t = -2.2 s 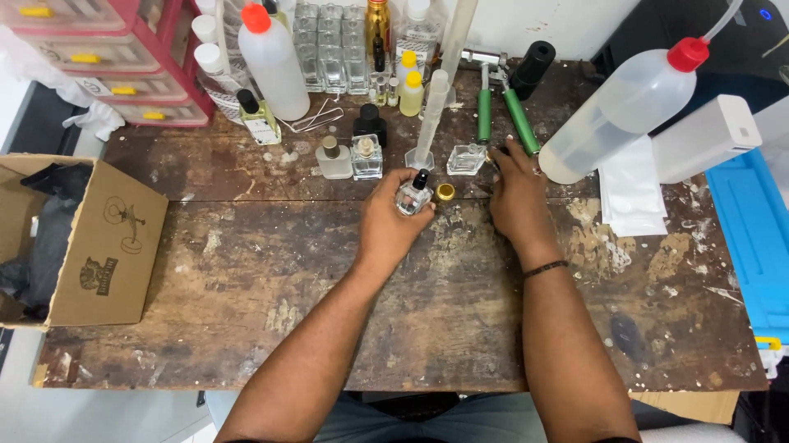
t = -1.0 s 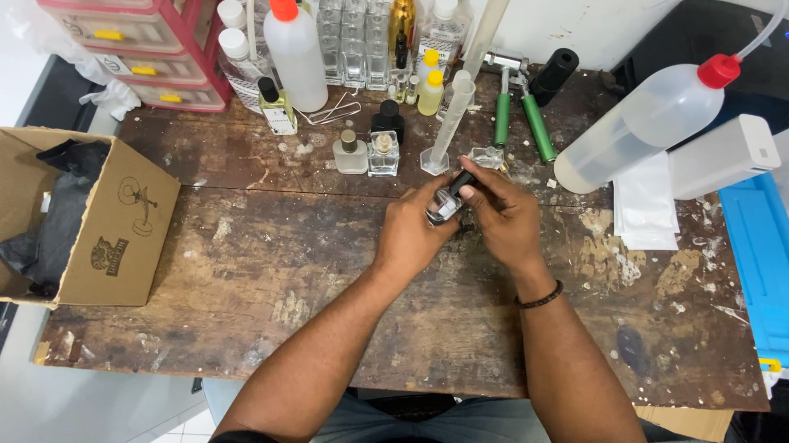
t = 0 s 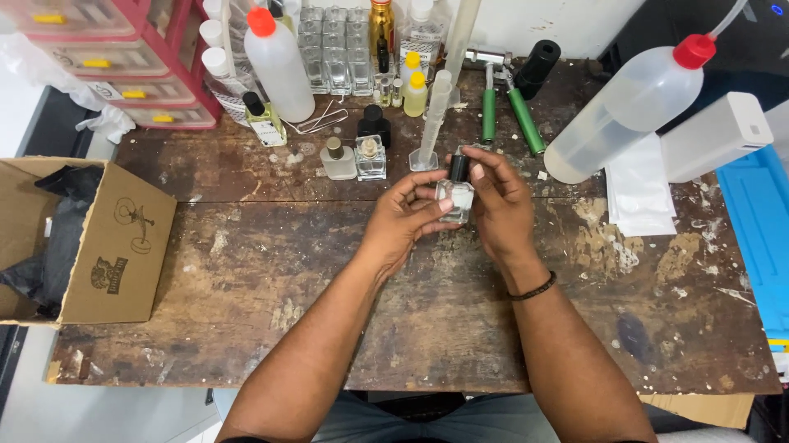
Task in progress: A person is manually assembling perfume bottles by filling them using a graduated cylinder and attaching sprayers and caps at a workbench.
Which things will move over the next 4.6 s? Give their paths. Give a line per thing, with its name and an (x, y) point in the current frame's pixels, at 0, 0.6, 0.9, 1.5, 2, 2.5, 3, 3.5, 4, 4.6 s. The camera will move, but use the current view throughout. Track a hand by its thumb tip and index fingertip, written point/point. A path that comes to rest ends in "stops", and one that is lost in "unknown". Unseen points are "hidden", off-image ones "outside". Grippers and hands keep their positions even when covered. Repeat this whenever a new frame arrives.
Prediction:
black perfume cap: (459, 167) (453, 162) (450, 160) (452, 161) (454, 159) (444, 161) (445, 163) (455, 167) (451, 167) (471, 162)
left hand: (449, 204)/(443, 172) (436, 183)/(437, 165) (433, 182)/(434, 163) (434, 184)/(434, 164) (455, 209)/(436, 166) (424, 181)/(422, 172) (432, 185)/(427, 176) (430, 183)/(437, 173) (427, 181)/(429, 170) (452, 205)/(447, 169)
right hand: (473, 167)/(466, 145) (438, 198)/(444, 179) (452, 184)/(439, 174) (437, 200)/(440, 177) (469, 169)/(449, 168) (424, 217)/(443, 174) (458, 178)/(458, 180) (443, 193)/(446, 158) (421, 225)/(440, 158) (469, 170)/(462, 159)

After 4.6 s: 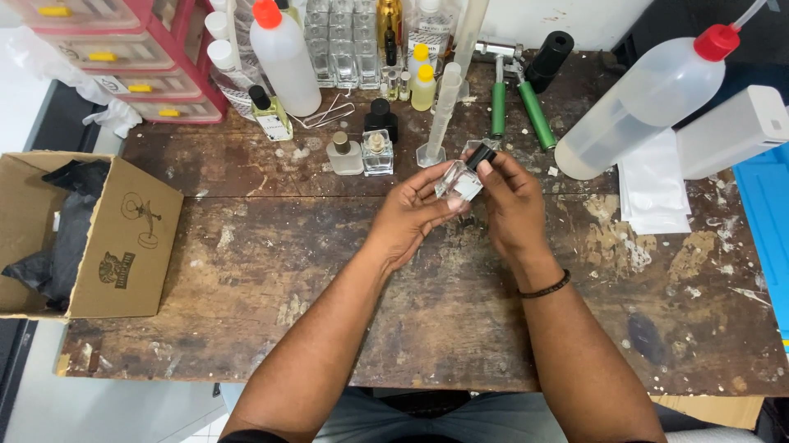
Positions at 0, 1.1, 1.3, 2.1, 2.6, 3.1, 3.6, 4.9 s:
small glass perfume bottle with black sprayer: (460, 182) (455, 177) (454, 186) (392, 162) (396, 160) (404, 151) stops
black perfume cap: (480, 158) (482, 154) (482, 161) (410, 150) (403, 143) stops
small plastic graduated cylinder: (443, 114) (443, 114) (443, 114) (443, 114) (443, 114) (443, 114) (454, 109) (438, 165)
left hand: (459, 202)/(454, 165) (454, 202)/(448, 161) (459, 207)/(448, 170) (331, 146)/(323, 145) (336, 144)/(330, 147) (354, 150)/(352, 153) (411, 168)/(405, 169) (439, 182)/(429, 155)
right hand: (477, 166)/(470, 154) (481, 168)/(481, 140) (480, 167)/(488, 140) (412, 167)/(409, 138) (403, 157)/(404, 133) (475, 124)/(482, 106) (452, 114)/(463, 102) (599, 111)/(709, 87)

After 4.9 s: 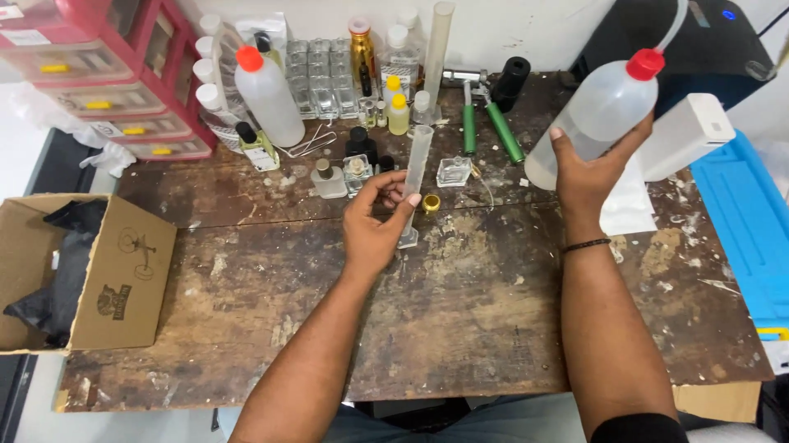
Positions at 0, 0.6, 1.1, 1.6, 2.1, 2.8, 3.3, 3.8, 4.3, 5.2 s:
small plastic graduated cylinder: (414, 182) (401, 178) stops
large wash bottle with red cap and tube: (593, 124) (523, 165) (508, 172) stops
left hand: (416, 197)/(405, 173) (405, 191)/(389, 171) (404, 192)/(385, 171) stops
right hand: (556, 124)/(645, 98) (487, 178)/(563, 117) (473, 187)/(546, 119) (474, 188)/(543, 122) (475, 186)/(547, 122) (475, 185)/(547, 122) (477, 183)/(550, 122) (479, 183)/(552, 123) (479, 182)/(552, 124) (479, 183)/(546, 126)

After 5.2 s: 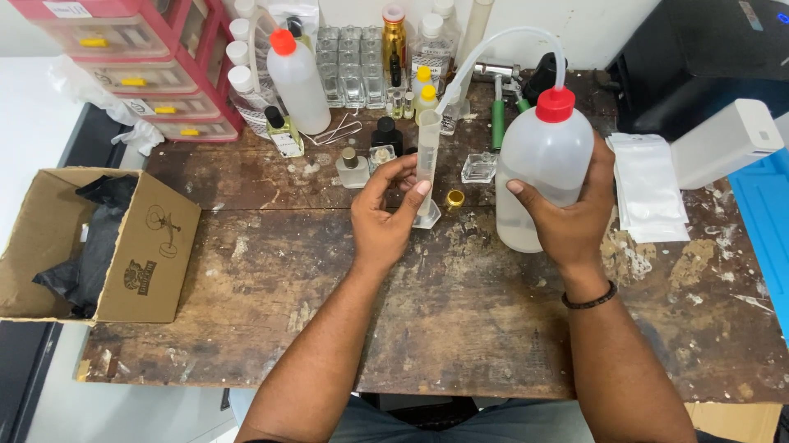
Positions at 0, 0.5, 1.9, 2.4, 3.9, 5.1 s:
small plastic graduated cylinder: (427, 167) (429, 168) (440, 175) (461, 190) (550, 154) (506, 175)
large wash bottle with red cap and tube: (544, 174) (621, 154) (637, 133) stops
uncapped square clear glass bottle: (480, 167) (480, 167) (480, 167) (480, 167) (482, 163) (425, 187)
left hand: (427, 182)/(415, 159) (425, 187)/(415, 159) (434, 193)/(428, 164) (453, 200)/(453, 177) (488, 179)/(481, 157) (433, 197)/(422, 167)
right hand: (510, 180)/(587, 125) (599, 151)/(680, 122) (595, 176)/(635, 145) (452, 216)/(465, 182) (541, 168)/(559, 152) (505, 180)/(508, 156)

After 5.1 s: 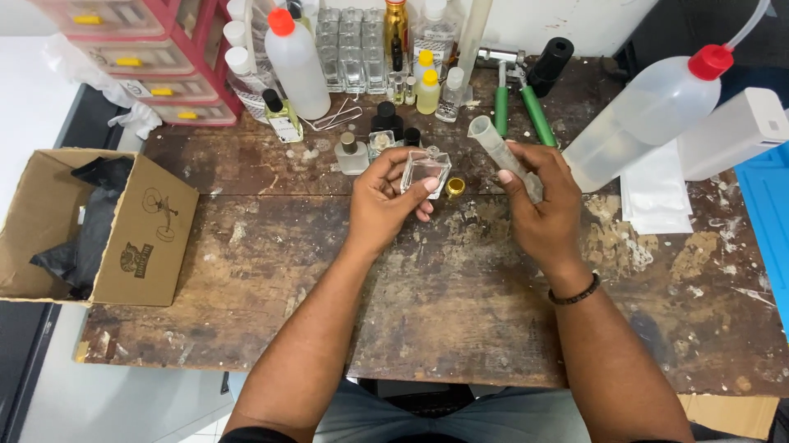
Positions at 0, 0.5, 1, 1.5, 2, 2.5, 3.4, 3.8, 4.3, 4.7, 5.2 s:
uncapped square clear glass bottle: (425, 174) (428, 175) (432, 178) (432, 179) (433, 180) (435, 180) stops
left hand: (433, 183)/(422, 152) (435, 186)/(425, 154) (438, 187)/(428, 157) (438, 189)/(429, 158) (439, 190)/(431, 159) (441, 192)/(433, 161) stops
right hand: (506, 166)/(511, 142) (508, 168)/(502, 143) (510, 167)/(501, 144) (511, 165)/(504, 146) (514, 163)/(507, 146) (520, 161)/(511, 146) (521, 161)/(513, 145) stops

